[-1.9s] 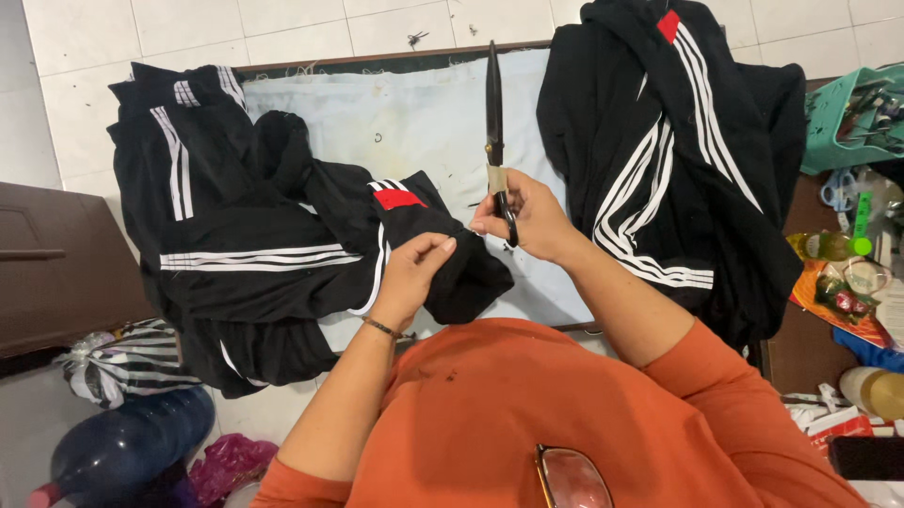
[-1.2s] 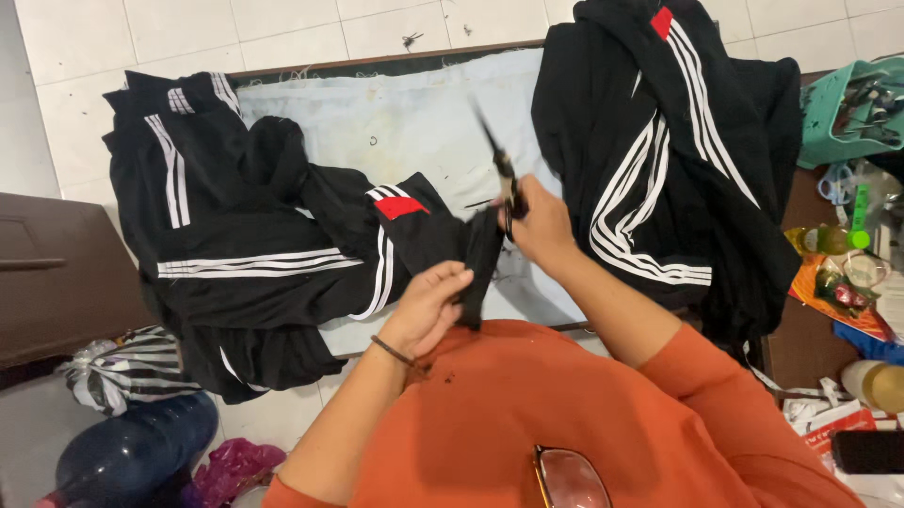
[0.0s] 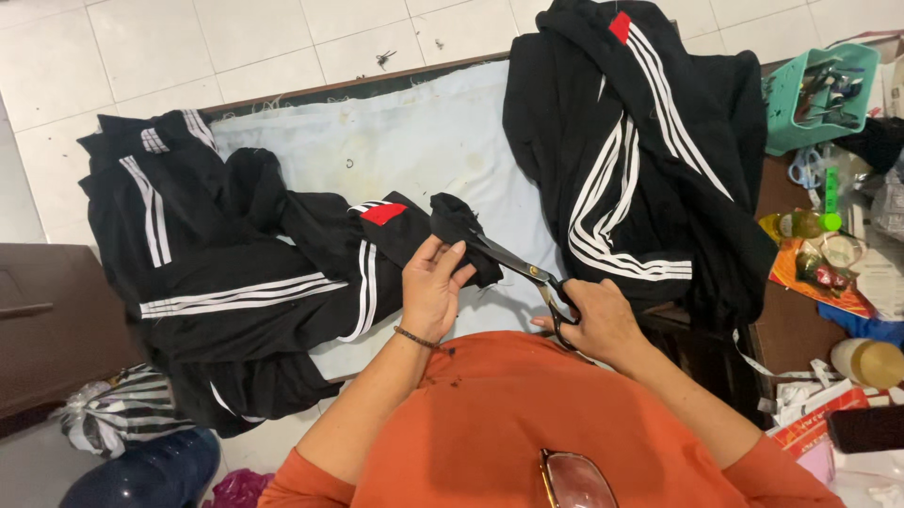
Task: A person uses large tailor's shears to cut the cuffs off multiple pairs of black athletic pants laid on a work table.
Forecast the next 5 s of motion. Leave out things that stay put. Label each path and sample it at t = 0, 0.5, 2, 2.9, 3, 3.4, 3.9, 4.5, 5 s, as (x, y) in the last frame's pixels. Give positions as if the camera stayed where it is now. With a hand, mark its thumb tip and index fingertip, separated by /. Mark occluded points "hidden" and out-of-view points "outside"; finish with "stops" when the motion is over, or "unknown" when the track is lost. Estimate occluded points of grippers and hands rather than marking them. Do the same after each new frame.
large tailor's shears: (534, 272) (545, 269) (505, 153) (535, 249) (539, 255) (538, 253) (539, 254) (536, 252) (531, 252)
left hand: (461, 249)/(452, 232) (458, 259)/(449, 241) (463, 313)/(451, 283) (467, 215)/(434, 183) (470, 215)/(435, 182) (470, 225)/(430, 192) (475, 227)/(432, 196) (480, 236)/(438, 204) (481, 237)/(441, 207)
right hand: (537, 326)/(569, 309) (532, 303)/(556, 296) (468, 199)/(487, 189) (527, 300)/(561, 288) (530, 303)/(565, 292) (529, 303)/(563, 295) (533, 303)/(568, 297) (535, 299)/(566, 294) (526, 300)/(562, 295)

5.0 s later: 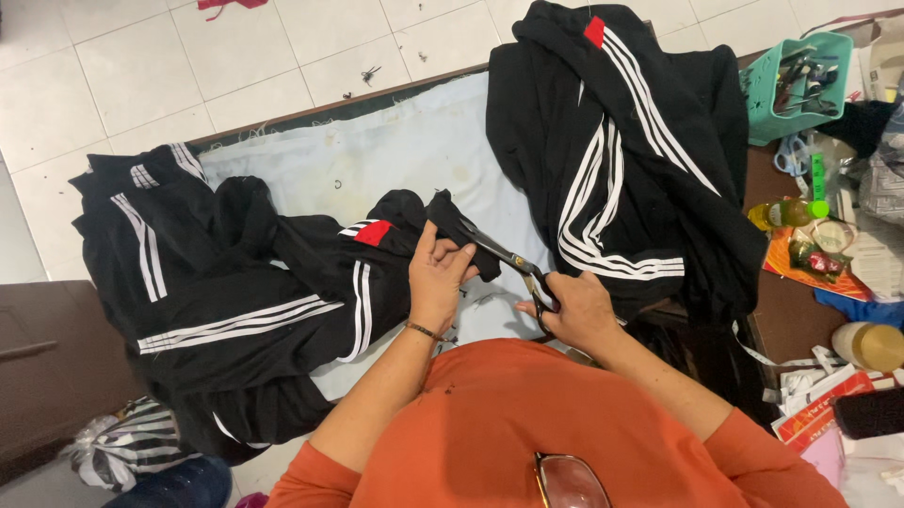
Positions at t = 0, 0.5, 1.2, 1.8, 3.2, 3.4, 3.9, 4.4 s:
large tailor's shears: (518, 264) (516, 263) (509, 262) (516, 237) (513, 251) stops
small thread snips: hidden hidden hidden hidden hidden (428, 279) (460, 257) (376, 269)
black track pants with white stripes: (316, 294) (316, 293) (318, 293) (303, 318) (291, 327) (283, 335) (278, 342) (274, 344)
left hand: (470, 251)/(430, 223) (474, 253)/(433, 225) (482, 265)/(449, 233) (467, 339)/(466, 325) (168, 394)/(162, 386) (193, 396)/(184, 386) (199, 399)/(176, 387) (191, 390)/(189, 393)
right hand: (520, 310)/(555, 302) (518, 309)/(552, 302) (510, 303)/(543, 296) (502, 269)/(533, 271) (475, 262)/(478, 255) (358, 319)/(362, 297) (470, 270)/(476, 256) (382, 271)/(385, 268)

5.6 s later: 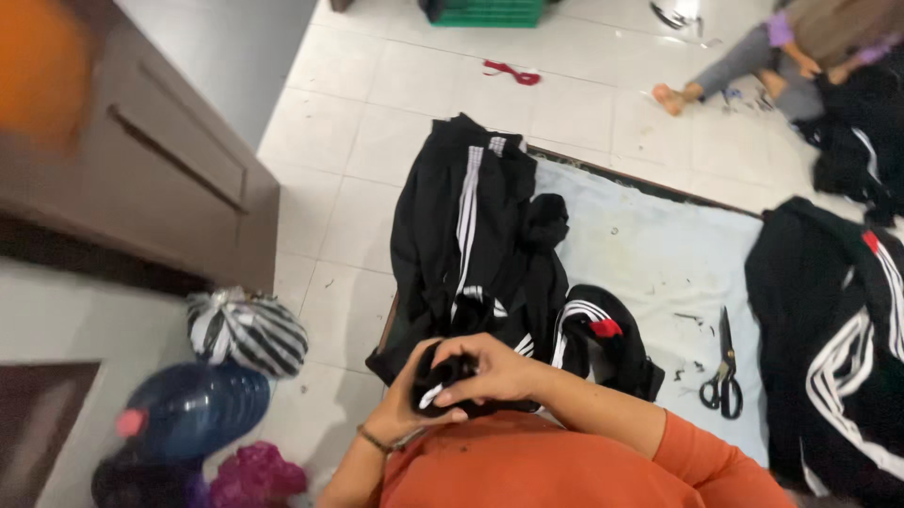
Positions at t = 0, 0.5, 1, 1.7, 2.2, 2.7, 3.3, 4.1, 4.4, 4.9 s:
small thread snips: hidden (366, 507) hidden hidden hidden (641, 340) hidden hidden hidden (730, 434)
black track pants with white stripes: (544, 346) (348, 461) outside (230, 492) (380, 373) (487, 249) (458, 236) stops
left hand: (464, 412)/(448, 345) outside outside outside (306, 451)/(333, 438) (449, 353)/(441, 336) (488, 339)/(479, 291) (483, 344)/(483, 309) stops
right hand: (443, 400)/(435, 373) outside/(331, 469) outside outside/(240, 488) (431, 392)/(431, 379) (621, 318)/(603, 326) (645, 436)/(643, 446) outside outside (718, 420)/(715, 419)

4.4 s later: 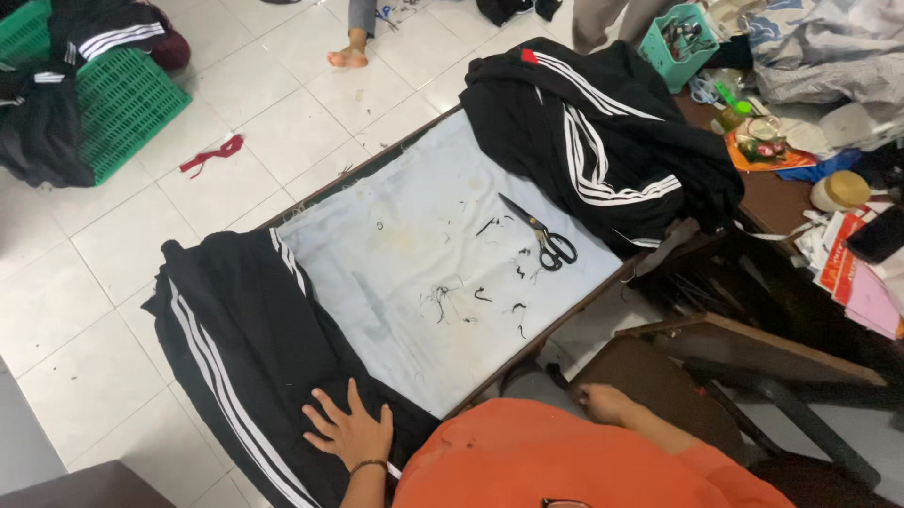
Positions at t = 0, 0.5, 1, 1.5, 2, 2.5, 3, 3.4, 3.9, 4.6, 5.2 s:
small thread snips: hidden (577, 275) (580, 255) (583, 228) (588, 190) (547, 235) (520, 265) (504, 282) (505, 277) (508, 267) (456, 307)
black track pants with white stripes: (605, 116) (605, 116) (609, 95) (646, 52) (499, 171) (466, 217) (460, 229) (466, 232) (470, 229) (469, 256) (462, 252)
left hand: (386, 410)/(352, 387) (383, 406)/(352, 386) (438, 367)/(390, 365) (525, 257)/(516, 248) (457, 322)/(443, 311) (398, 389)/(369, 377) (380, 358)/(362, 363) (400, 348)/(390, 341) (416, 392)/(411, 384) (430, 373)/(425, 357) (438, 364)/(436, 342)
right hand: (581, 403)/(578, 403) (567, 267)/(566, 267) (698, 172)/(730, 154) (732, 67)/(746, 60) (546, 189)/(534, 181) (488, 339)/(486, 331) (494, 318)/(496, 309) (489, 299)/(493, 289) (471, 344)/(469, 328) (491, 286)/(494, 278) (441, 342)/(442, 330)

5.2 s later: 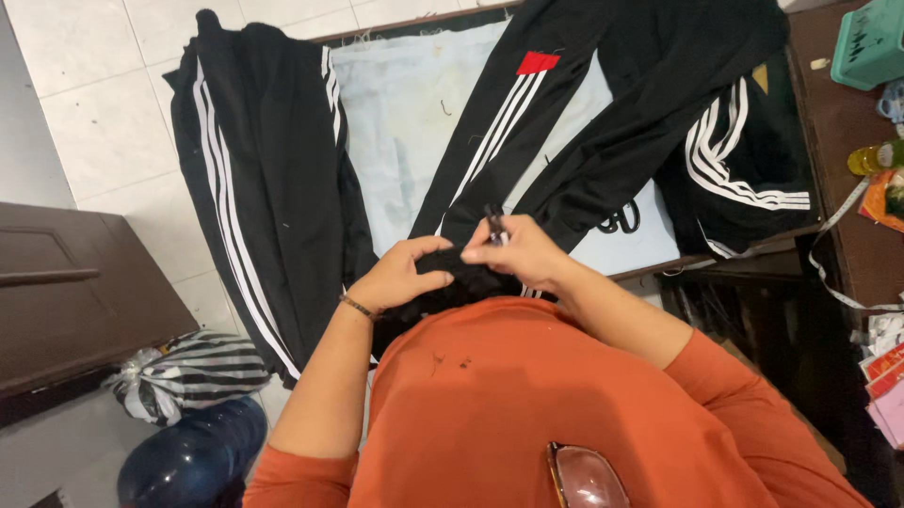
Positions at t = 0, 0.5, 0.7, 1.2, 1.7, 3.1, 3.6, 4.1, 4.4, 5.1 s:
small thread snips: (496, 229) (524, 181) (523, 173) (496, 234) hidden hidden (457, 242) (459, 241) (476, 234) (479, 230)
black track pants with white stripes: (544, 176) (542, 160) (547, 156) (534, 169) (531, 169) (538, 158) stops
left hand: (452, 279)/(459, 255) (459, 251)/(465, 222) (456, 253)/(457, 230) (428, 253)/(432, 250) (401, 230)/(397, 239) (440, 249)/(436, 236) (449, 254)/(444, 239) (454, 257)/(447, 240) (455, 260)/(448, 242) (455, 271)/(444, 245)
right hand: (465, 257)/(470, 245) (492, 197)/(497, 199) (486, 180)/(480, 173) (471, 256)/(473, 242) (467, 257)/(468, 247) (477, 226)/(461, 204) (457, 246)/(454, 230) (456, 243)/(457, 233) (463, 232)/(461, 228) (449, 243)/(448, 222)

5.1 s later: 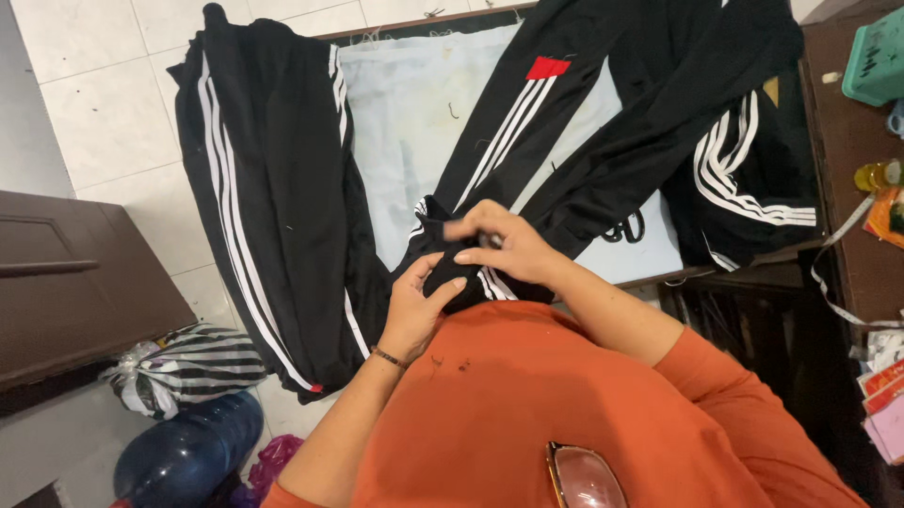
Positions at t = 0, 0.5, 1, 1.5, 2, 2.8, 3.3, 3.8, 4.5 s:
small thread snips: (489, 240) (478, 256) (492, 219) (468, 254) (467, 254) (467, 254) (467, 254) (468, 259) (540, 226)
black track pants with white stripes: (551, 169) (554, 167) (552, 167) (552, 167) (552, 166) (550, 165) (554, 166) (554, 168) (586, 142)
left hand: (463, 279)/(452, 253) (458, 279)/(440, 240) (449, 272)/(439, 254) (447, 266)/(440, 252) (457, 271)/(445, 252) (437, 265)/(438, 254) (438, 264)/(441, 253) (448, 267)/(450, 257) (523, 270)/(501, 253)
right hand: (458, 252)/(457, 230) (457, 259)/(456, 256) (471, 224)/(465, 213) (463, 259)/(460, 244) (466, 257)/(461, 243) (472, 242)/(461, 228) (466, 261)/(463, 246) (466, 259)/(464, 251) (512, 241)/(518, 246)

